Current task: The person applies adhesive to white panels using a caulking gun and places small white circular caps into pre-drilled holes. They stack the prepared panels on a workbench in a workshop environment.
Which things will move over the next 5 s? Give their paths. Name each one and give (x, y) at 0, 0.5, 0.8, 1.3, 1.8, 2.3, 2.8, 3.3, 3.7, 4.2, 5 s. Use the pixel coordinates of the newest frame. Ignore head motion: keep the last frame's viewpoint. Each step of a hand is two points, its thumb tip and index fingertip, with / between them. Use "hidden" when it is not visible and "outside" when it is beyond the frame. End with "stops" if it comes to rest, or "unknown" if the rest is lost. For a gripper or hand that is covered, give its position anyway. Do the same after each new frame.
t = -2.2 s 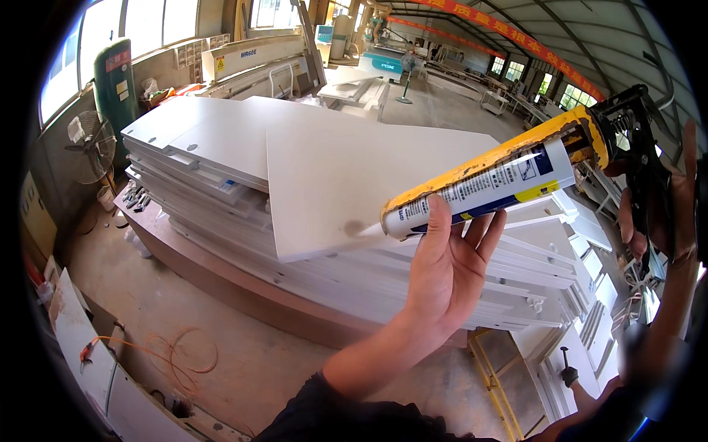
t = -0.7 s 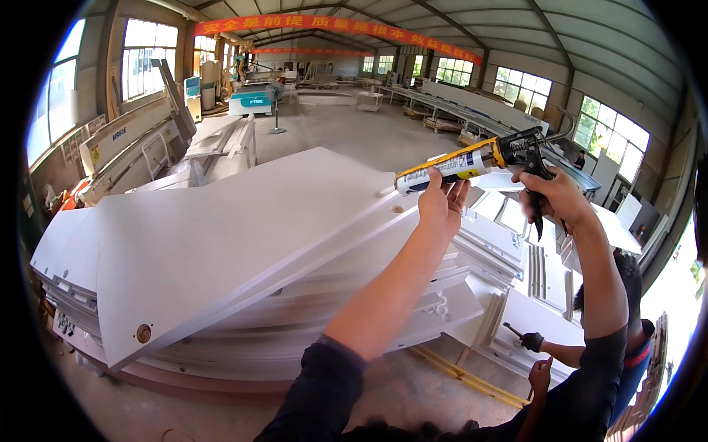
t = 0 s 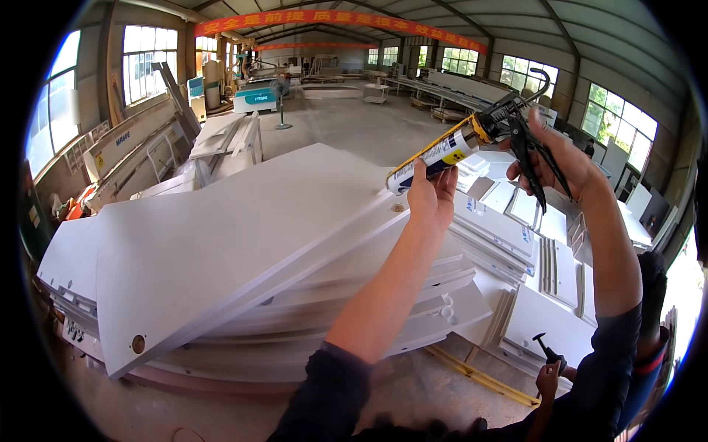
yellow and black caulking gun: (459, 146) (497, 154) (485, 172) (485, 165) (486, 154) (375, 225) (263, 325) (196, 314) (187, 278) (145, 250) (527, 289)
white panel with two holes: (234, 234) (234, 234) (234, 234) (234, 234) (234, 234) (223, 241) (222, 222) (215, 222) (275, 203) stops
left hand: (417, 159)/(433, 160) (452, 164)/(464, 165) (443, 181)/(456, 182) (443, 178)/(458, 177) (478, 237)/(482, 209) (118, 370)/(104, 358) (103, 333)/(104, 334) (104, 318)/(109, 317) (108, 322)/(116, 316) (106, 321)/(116, 313) (365, 403)/(367, 395)
right hand: (526, 120)/(507, 151) (553, 167)/(543, 173) (537, 186)/(531, 189) (571, 129)/(534, 173) (603, 218)/(583, 218) (564, 336)/(536, 326) (496, 388)/(463, 364) (296, 374)/(337, 294) (173, 307)/(264, 268) (116, 189)/(154, 278) (521, 330)/(513, 323)

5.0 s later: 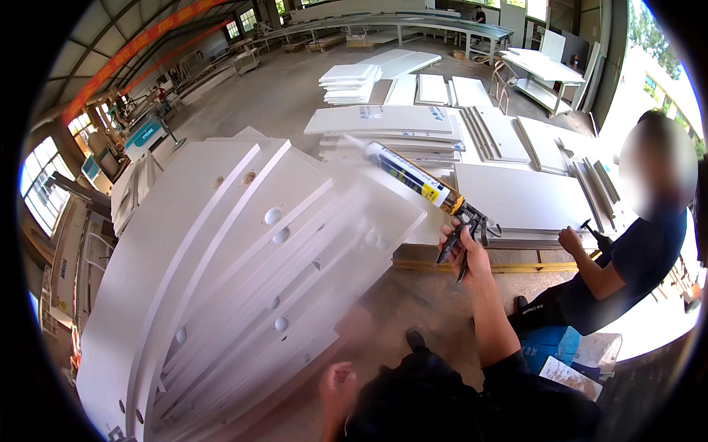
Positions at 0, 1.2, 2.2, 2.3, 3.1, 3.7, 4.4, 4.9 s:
yellow and black caulking gun: (431, 190) (392, 212) stops
small white round cap: hidden hidden hidden hidden hidden (310, 258) (225, 183) (223, 184)
small white round cap: hidden hidden hidden hidden hidden (310, 283) (230, 336) (247, 323)
left hand: (348, 375)/(346, 366) (374, 270)/(373, 264) (381, 266)/(374, 260) (382, 266)/(374, 260) (382, 266)/(376, 261) (303, 294)/(309, 299) (228, 348)/(232, 344) (242, 335)/(252, 335)
right hand: (466, 228)/(453, 222) (376, 236)/(373, 234) (264, 178)/(257, 179) (264, 178)/(257, 179) (264, 199)/(261, 180) (334, 256)/(322, 256) (232, 179)/(227, 179) (236, 195)/(230, 184)

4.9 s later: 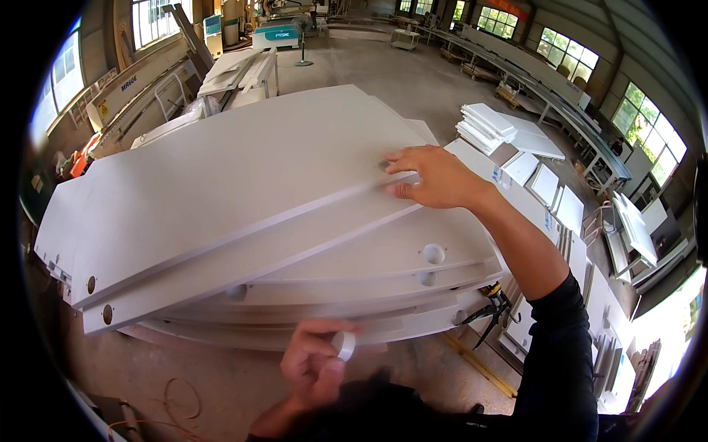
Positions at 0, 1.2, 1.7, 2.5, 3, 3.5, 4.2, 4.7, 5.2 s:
small white round cap: (344, 345) (100, 281) (98, 284) hidden hidden hidden (88, 284) stops
left hand: (336, 360)/(336, 355) (96, 287)/(97, 276) (101, 299)/(96, 274) (85, 301)/(78, 285) (73, 279)/(73, 276) (83, 286)/(78, 272) (75, 302)/(70, 286) (83, 294)/(78, 283) (83, 295)/(78, 284)
right hand: (395, 188)/(393, 170) (401, 193)/(403, 170) (400, 196)/(402, 172) (445, 187)/(442, 157) (450, 306)/(455, 296) (461, 305)/(467, 293) (143, 319)/(118, 312) (114, 314)/(110, 317) (128, 323)/(115, 316)

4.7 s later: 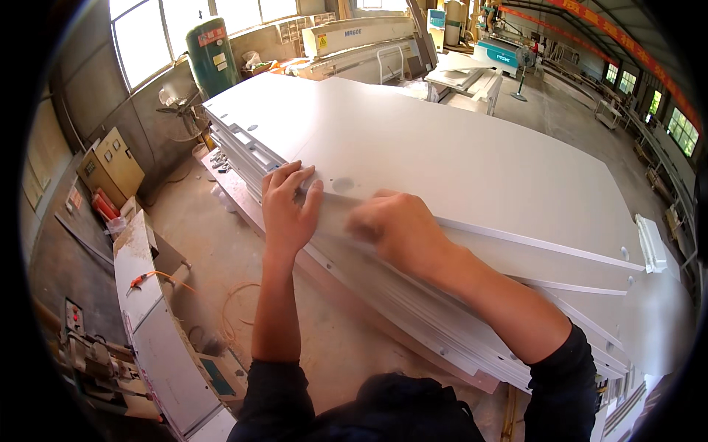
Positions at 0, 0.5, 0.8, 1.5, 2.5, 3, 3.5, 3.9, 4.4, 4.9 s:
white panel with two holes: (470, 164) (470, 164) (470, 164) (470, 164) (489, 152) (576, 190) (644, 342) (631, 405) hidden hidden
left hand: (316, 185)/(312, 171) (317, 186)/(311, 171) (312, 197)/(300, 174) (303, 207)/(286, 164) (272, 115)/(263, 97) unknown
right hand: (373, 234)/(365, 234) (381, 252)/(368, 235) (377, 245)/(369, 231) (458, 262)/(469, 217) (620, 232)/(610, 235) (645, 294)/(640, 294) unknown

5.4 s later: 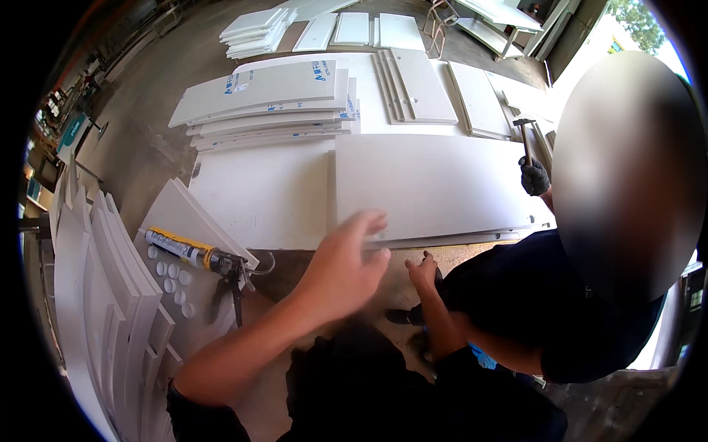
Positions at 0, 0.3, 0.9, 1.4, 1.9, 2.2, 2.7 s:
white panel with two holes: (72, 298) (72, 298) (72, 298) hidden hidden hidden (81, 348)
left hand: (382, 253)/(379, 214) (325, 382)/(324, 354) (172, 441)/(172, 438) unknown
right hand: (408, 262)/(425, 252) (336, 327)/(338, 321) (268, 379)/(266, 370) (259, 403)/(260, 394) (240, 400)/(241, 389) (206, 424)/(196, 408) (94, 318)/(79, 293)

